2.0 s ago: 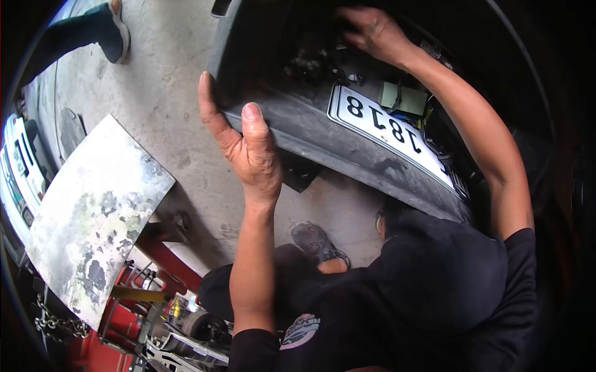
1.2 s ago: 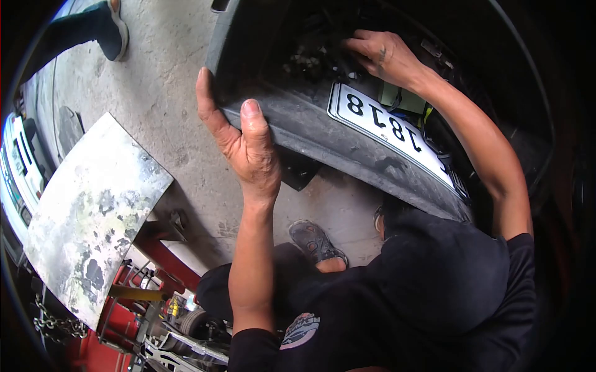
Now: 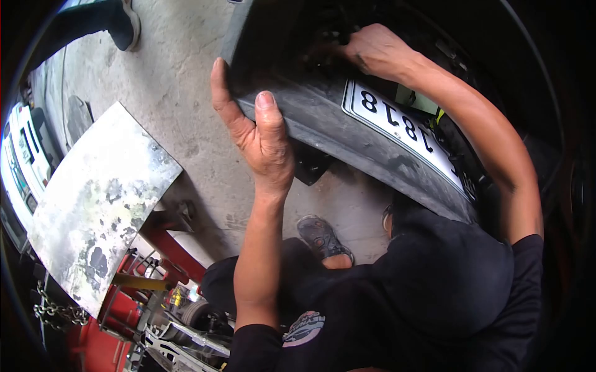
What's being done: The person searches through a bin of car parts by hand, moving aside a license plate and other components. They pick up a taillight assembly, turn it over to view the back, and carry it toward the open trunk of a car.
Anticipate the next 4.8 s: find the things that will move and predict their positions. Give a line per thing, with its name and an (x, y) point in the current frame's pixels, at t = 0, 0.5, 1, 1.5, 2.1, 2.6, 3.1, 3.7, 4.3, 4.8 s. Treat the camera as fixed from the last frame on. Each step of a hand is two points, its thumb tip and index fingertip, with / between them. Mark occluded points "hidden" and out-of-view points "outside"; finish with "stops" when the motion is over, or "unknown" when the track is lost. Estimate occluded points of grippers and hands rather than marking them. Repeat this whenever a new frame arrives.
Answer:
right hand: (353, 53)/(356, 55) (360, 60)/(337, 55) (376, 59)/(363, 48) (382, 52)/(376, 44) (362, 34)/(352, 9) (367, 5)/outside (392, 15)/outside (399, 20)/(393, 11) (403, 12)/outside (403, 6)/outside

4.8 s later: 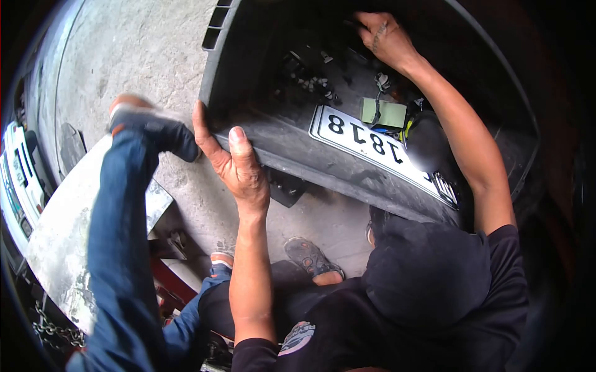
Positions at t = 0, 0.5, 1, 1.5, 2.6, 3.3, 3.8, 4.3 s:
white license plate: (380, 145) (380, 145) (380, 145) (380, 145) (380, 145) (380, 145) (402, 141) (414, 136)
right hand: (361, 29)/(351, 19) (353, 33)/(355, 28) (347, 43)/(342, 32) (343, 64)/(328, 51) (353, 87)/(350, 79) (338, 90)/(325, 80) (334, 94)/(341, 90) (350, 83)/(357, 85)

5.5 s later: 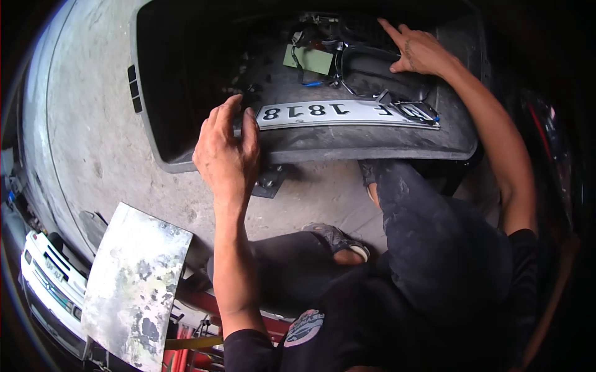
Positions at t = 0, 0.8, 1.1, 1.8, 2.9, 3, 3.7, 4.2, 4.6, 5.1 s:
pale green block: (308, 60) (308, 60) (301, 67) (232, 86) (341, 67) stops
black plastic air vent housing: (382, 67) (375, 72) (379, 67) (429, 48) (431, 47) (432, 48) (432, 51) (434, 52) (442, 47) (443, 50)
small black and chrome part: (298, 39) (297, 44) (296, 45) (214, 59) (235, 46) (238, 45) (219, 31) (231, 37) (322, 39) hidden
left hand: (247, 113)/(238, 100) (304, 80)/(319, 52) (285, 74)/(291, 51) (224, 109)/(216, 76) (236, 58)/(228, 30) (234, 56)/(227, 28) (204, 24)/(213, 17) (228, 24)/(234, 21) (338, 75)/(336, 35) (334, 57)/(312, 26)
right hand: (397, 69)/(381, 17) (392, 71)/(381, 22) (395, 68)/(387, 20) (455, 57)/(476, 31) (453, 63)/(475, 47) (453, 63)/(472, 47) (449, 71)/(451, 53) (456, 71)/(452, 57) (457, 61)/(480, 48) (459, 69)/(465, 52)

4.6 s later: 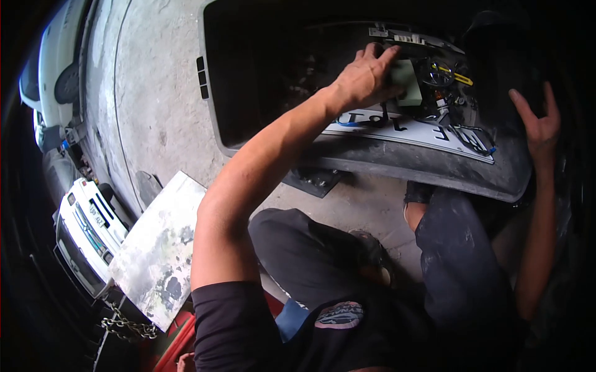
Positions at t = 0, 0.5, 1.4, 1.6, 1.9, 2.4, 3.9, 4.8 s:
black plastic air vent housing: (503, 73) (504, 76) (501, 89) (502, 90) (510, 97) (523, 102) (512, 103) (535, 97)
chrome car emblem: (439, 75) (439, 75) (439, 75) (439, 75) (439, 75) (439, 75) (395, 117) (408, 94)
long red brake light strip: (410, 38) (410, 38) (410, 38) (410, 38) (410, 38) (410, 38) (410, 38) (432, 41)
left hand: (399, 90)/(399, 48) (397, 71)/(377, 35) (359, 82)/(353, 62) (352, 88)/(348, 65) (357, 97)/(365, 83) (366, 103)/(382, 87) (356, 116)/(378, 109) (395, 64)/(420, 44)
right hand: (516, 91)/(540, 79) (518, 100)/(526, 82) (528, 106)/(516, 76) (528, 104)/(519, 74) (523, 92)/(534, 68) (530, 97)/(539, 69) (526, 95)/(536, 64) (544, 93)/(547, 73)

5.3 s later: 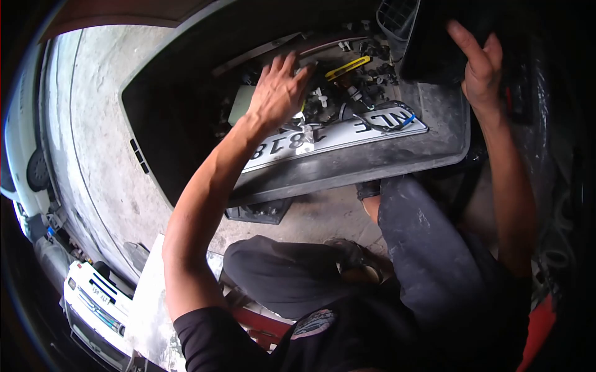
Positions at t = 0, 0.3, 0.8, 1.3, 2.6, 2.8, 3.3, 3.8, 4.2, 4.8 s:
black plastic air vent housing: (442, 39) (451, 37) (454, 36) (450, 52) (437, 64) (436, 65) stops
wiring harness with blue connector: (374, 113) (374, 113) (374, 113) (374, 113) (281, 79) (284, 83) (268, 87) (301, 82) (314, 75) (338, 98)
long red brake light strip: (321, 47) (318, 54) (299, 70) stops
left hand: (305, 89)/(313, 64) (314, 85)/(314, 54) (375, 77)/(386, 55) (342, 119)/(357, 98) (282, 107)/(279, 67) (286, 111)/(285, 77) (269, 115)/(280, 84) (292, 107)/(304, 85) (301, 86)/(308, 79) (318, 108)/(325, 98)
right hand: (464, 31)/(453, 3) (473, 35)/(462, 17) (485, 33)/(470, 14) (475, 24)/(458, 3) (465, 27)/(451, 6) (470, 34)/(452, 8) (466, 34)/(449, 5) (467, 34)/(450, 6) (465, 35)/(449, 11) (460, 29)/(447, 12)

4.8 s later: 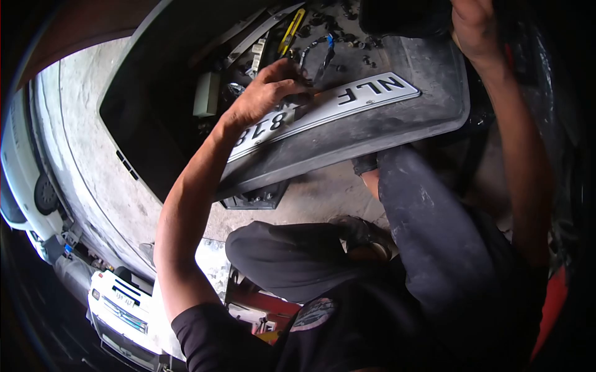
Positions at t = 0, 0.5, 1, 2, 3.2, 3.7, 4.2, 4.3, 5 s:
pale green block: (207, 95) (207, 95) (207, 95) (207, 95) (207, 95) (207, 95) (207, 95) (207, 95) (165, 102)
black plastic air vent housing: (405, 16) (404, 15) (403, 12) outside outside outside (321, 24) (325, 18) (351, 18)
wiring harness with blue connector: (312, 70) (344, 93) (357, 60) (373, 74) (337, 73) stops
left hand: (292, 85)/(301, 72) (320, 101)/(326, 82) (342, 75)/(344, 60) (347, 73)/(359, 67) (381, 57)/(375, 25) (251, 129)/(249, 101) (180, 176)/(171, 161) (195, 160)/(178, 140) (167, 118)/(156, 97)

